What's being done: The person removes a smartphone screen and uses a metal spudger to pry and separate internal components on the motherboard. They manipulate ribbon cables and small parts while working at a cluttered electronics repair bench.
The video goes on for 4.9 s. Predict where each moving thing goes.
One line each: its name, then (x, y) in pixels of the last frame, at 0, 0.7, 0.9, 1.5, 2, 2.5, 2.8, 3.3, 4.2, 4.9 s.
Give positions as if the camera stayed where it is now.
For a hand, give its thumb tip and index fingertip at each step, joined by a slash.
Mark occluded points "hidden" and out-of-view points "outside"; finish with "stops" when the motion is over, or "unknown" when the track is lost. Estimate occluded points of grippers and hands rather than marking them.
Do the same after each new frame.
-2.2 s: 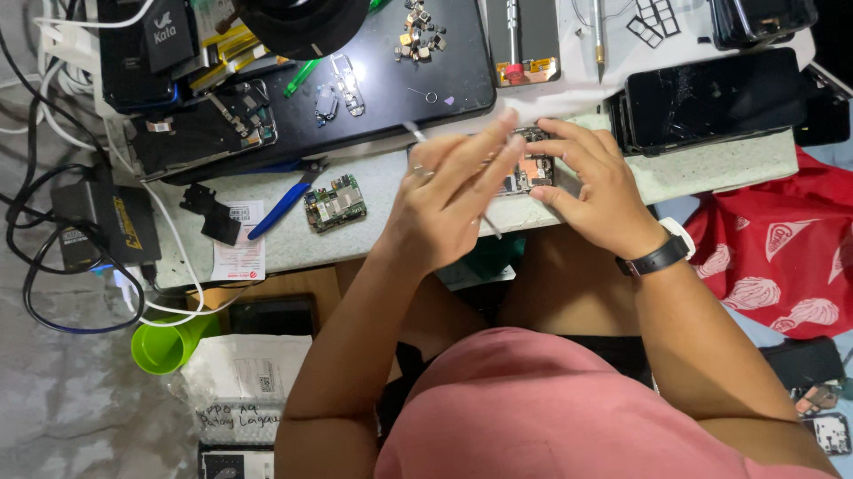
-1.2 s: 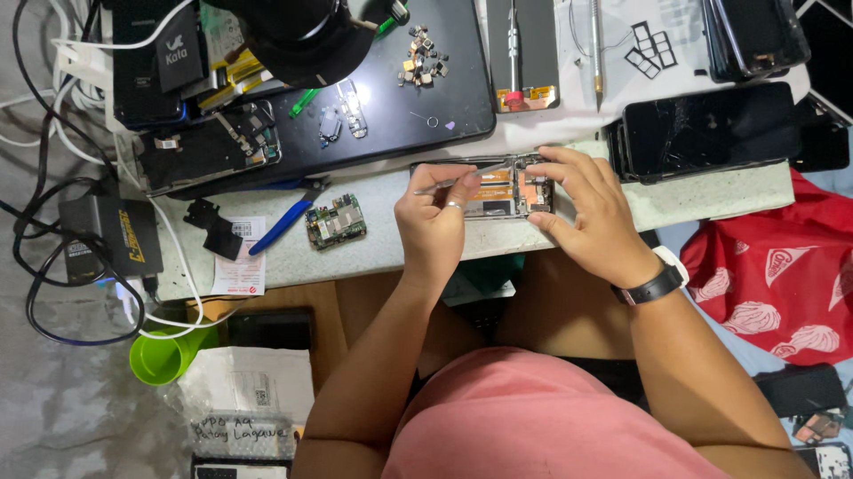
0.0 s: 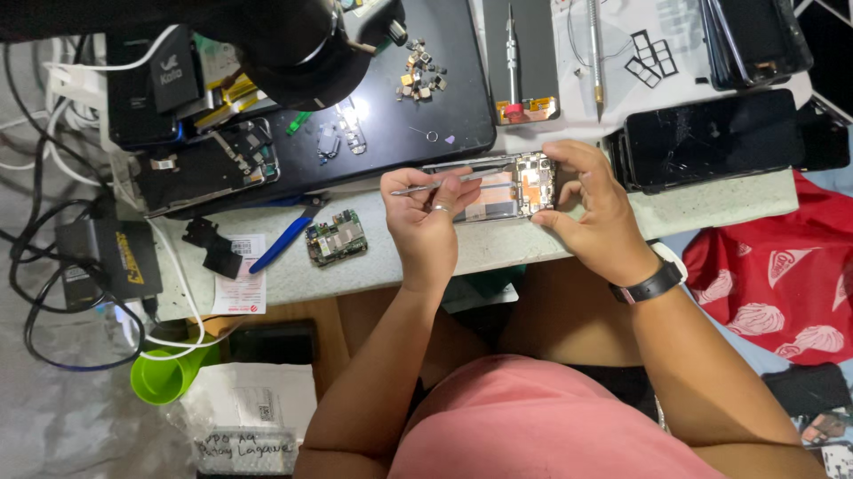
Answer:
metal spudger: (450, 181) (452, 184) (453, 186) (453, 186) (453, 183) (463, 209) (470, 228) (481, 219) stops
left hand: (453, 179)/(430, 177) (454, 182)/(432, 180) (455, 180)/(432, 179) (457, 182)/(434, 181) (454, 181)/(431, 180) (471, 212)/(465, 203) (467, 238)/(455, 230) (447, 244)/(475, 216) (472, 238)/(487, 219) (448, 240)/(471, 221)
right hand: (536, 218)/(551, 153) (536, 221)/(566, 150) (537, 223)/(570, 151) (536, 222)/(568, 152) (535, 222)/(566, 151) (538, 219)/(555, 148) (541, 220)/(556, 147) (540, 217)/(553, 146) stops

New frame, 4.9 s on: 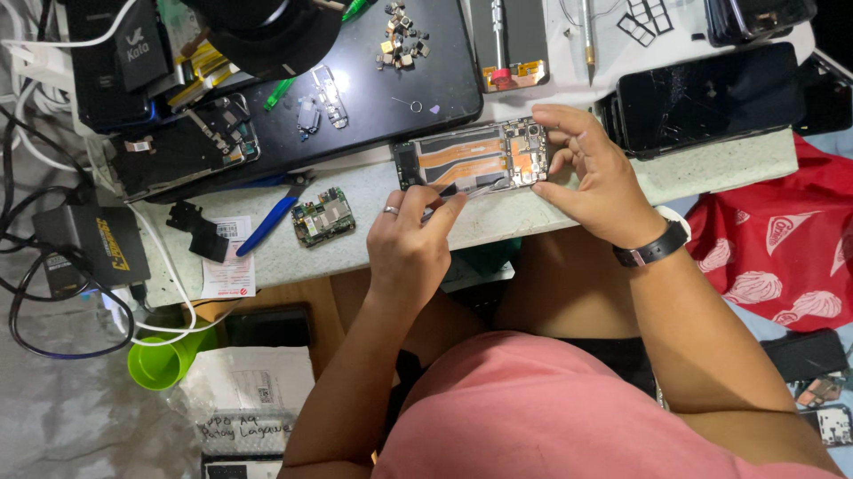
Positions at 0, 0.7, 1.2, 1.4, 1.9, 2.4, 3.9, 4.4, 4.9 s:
opened smartphone with orange ribbon cables: (472, 160) (469, 157) (468, 159) (468, 161) (467, 161) (466, 159) (462, 170) stops
metal spudger: (467, 194) (469, 194) (480, 204) (490, 201) (494, 193) (496, 195) (406, 146) (445, 188) (461, 192)
left hand: (437, 216)/(460, 196) (437, 219)/(463, 196) (456, 226)/(478, 202) (464, 223)/(489, 197) (475, 219)/(492, 194) (477, 222)/(495, 194) (421, 160)/(424, 153) (468, 168)/(455, 170) (479, 180)/(468, 179)
right hand: (535, 190)/(540, 116) (545, 187)/(545, 117) (552, 175)/(539, 120) (548, 175)/(537, 121) (548, 174)/(531, 127) (549, 175)/(528, 127) (529, 201)/(532, 190) (528, 199)/(532, 185) (519, 158)/(520, 133)

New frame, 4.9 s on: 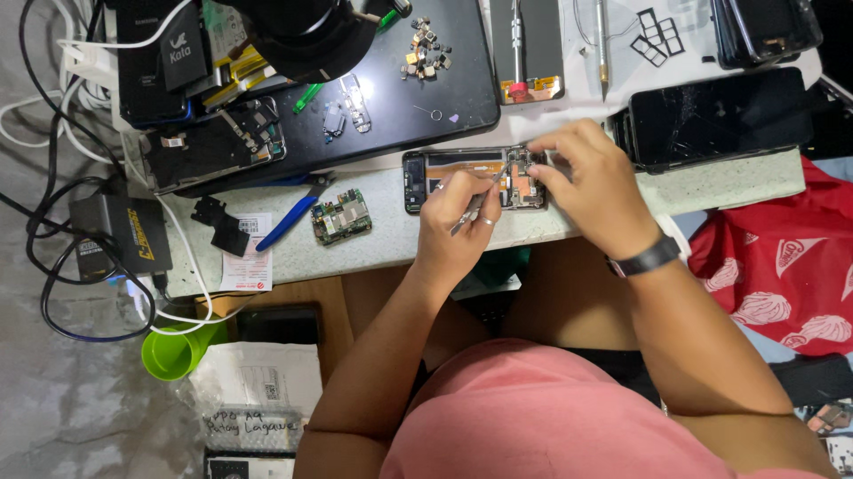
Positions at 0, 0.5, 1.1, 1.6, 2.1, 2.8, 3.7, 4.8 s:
right hand: (534, 171)/(536, 148) (527, 168)/(524, 148) (513, 169)/(512, 155) (526, 152)/(530, 151) (538, 157)/(533, 138) (526, 165)/(525, 151) (525, 119)/(521, 112) (541, 167)/(536, 147)

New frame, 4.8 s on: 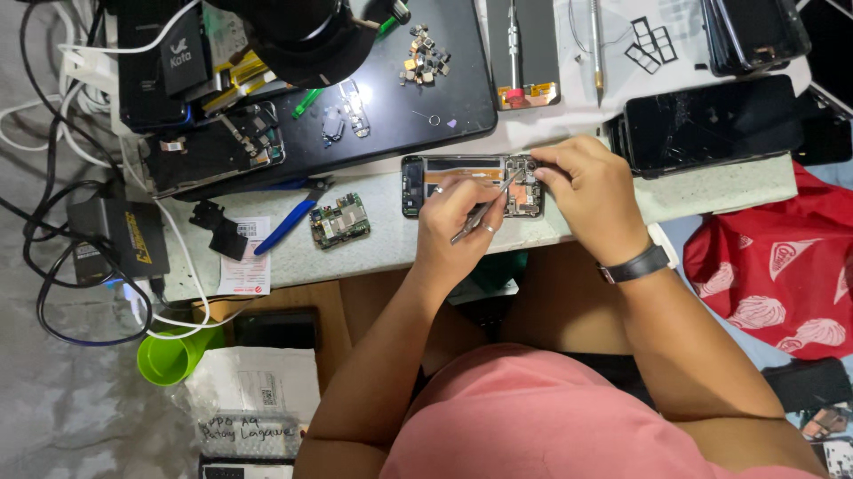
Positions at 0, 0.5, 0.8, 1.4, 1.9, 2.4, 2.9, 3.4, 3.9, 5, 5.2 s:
metal spudger: (485, 208) (482, 207) (484, 205) (481, 203) (477, 199) (490, 202) (494, 197) (501, 205) (525, 240) (508, 222) (508, 222)
left hand: (501, 199)/(493, 193) (507, 197)/(497, 191) (506, 198)/(495, 190) (505, 194)/(494, 190) (506, 183)/(498, 177) (516, 192)/(510, 185) (514, 192)/(508, 187) (517, 198)/(516, 190) (537, 220)/(526, 232) (516, 209)/(515, 206) (517, 209)/(516, 208)
right hand: (539, 170)/(534, 150) (537, 173)/(536, 159) (539, 167)/(539, 160) (539, 166)/(541, 159) (540, 185)/(543, 143) (545, 183)/(553, 133) (544, 186)/(549, 143) (545, 185)/(550, 142) (546, 185)/(549, 148) (545, 175)/(539, 158) (545, 176)/(539, 159)

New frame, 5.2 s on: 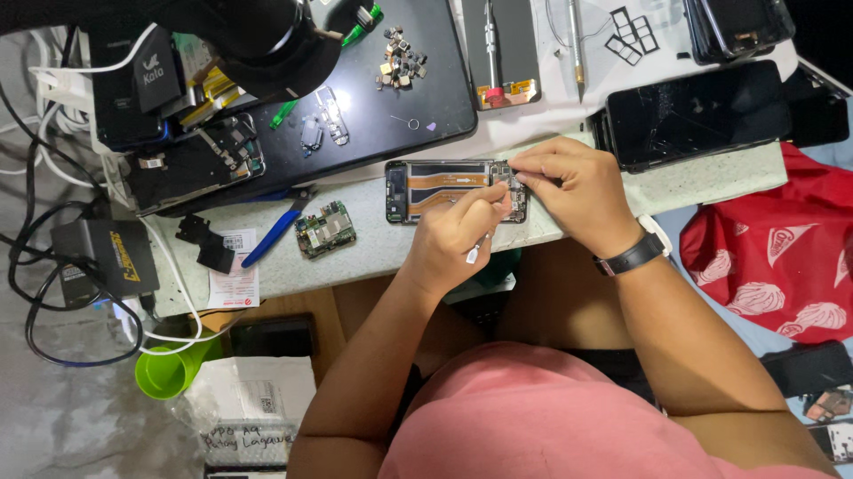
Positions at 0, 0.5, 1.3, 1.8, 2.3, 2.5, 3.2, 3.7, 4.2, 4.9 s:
metal spudger: (488, 225) (505, 244) (505, 242) (503, 237) (459, 200) (461, 193) (459, 193) (464, 190) (437, 189) (456, 210)
tiny phone camera module: hidden hidden hidden hidden hidden (522, 167) (529, 148) (434, 63) hidden hidden
left hand: (496, 212)/(495, 211) (516, 223)/(506, 232) (517, 220)/(506, 232) (511, 218)/(502, 224) (483, 187)/(469, 189) (480, 183)/(467, 186) (481, 181)/(468, 184) (482, 180)/(466, 184) (464, 181)/(452, 180) (488, 204)/(475, 197)
right hand: (524, 176)/(517, 160) (532, 178)/(514, 165) (534, 175)/(517, 164) (531, 174)/(519, 160) (538, 158)/(524, 146) (525, 175)/(523, 155) (541, 147)/(535, 140) (441, 67)/(437, 53) (517, 204)/(531, 143) (527, 204)/(539, 179)

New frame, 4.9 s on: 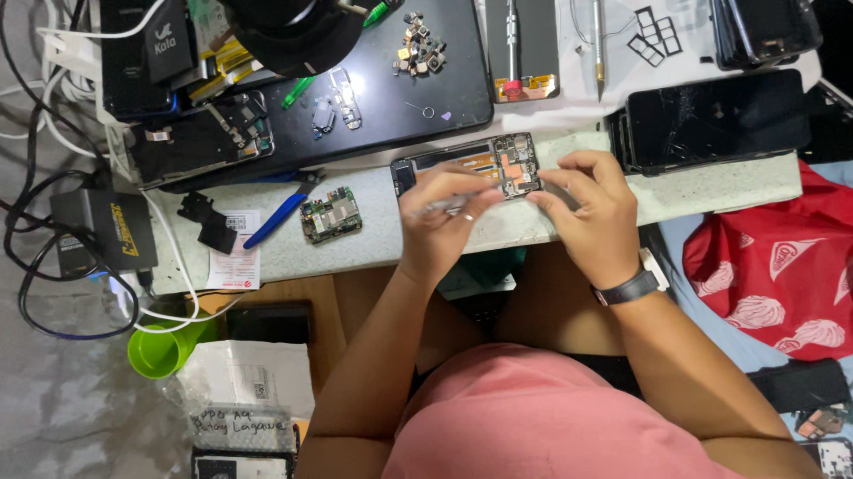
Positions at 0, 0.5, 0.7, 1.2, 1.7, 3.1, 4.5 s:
metal spudger: (464, 200) (493, 225) (502, 242) (514, 246) (511, 240) (503, 245) (499, 250)
tiny phone component: hidden hidden hidden hidden hidden (533, 183) (438, 56)
left hand: (496, 195)/(484, 186) (520, 217)/(509, 208) (514, 230)/(518, 223) (525, 232)/(515, 239) (525, 227)/(521, 226) (515, 222)/(511, 223) (513, 229)/(504, 231)
right hand: (533, 198)/(547, 174) (543, 193)/(547, 178) (543, 194)/(548, 180) (545, 192)/(548, 179) (541, 194)/(540, 175) (544, 188)/(544, 177) (458, 61)/(453, 46)

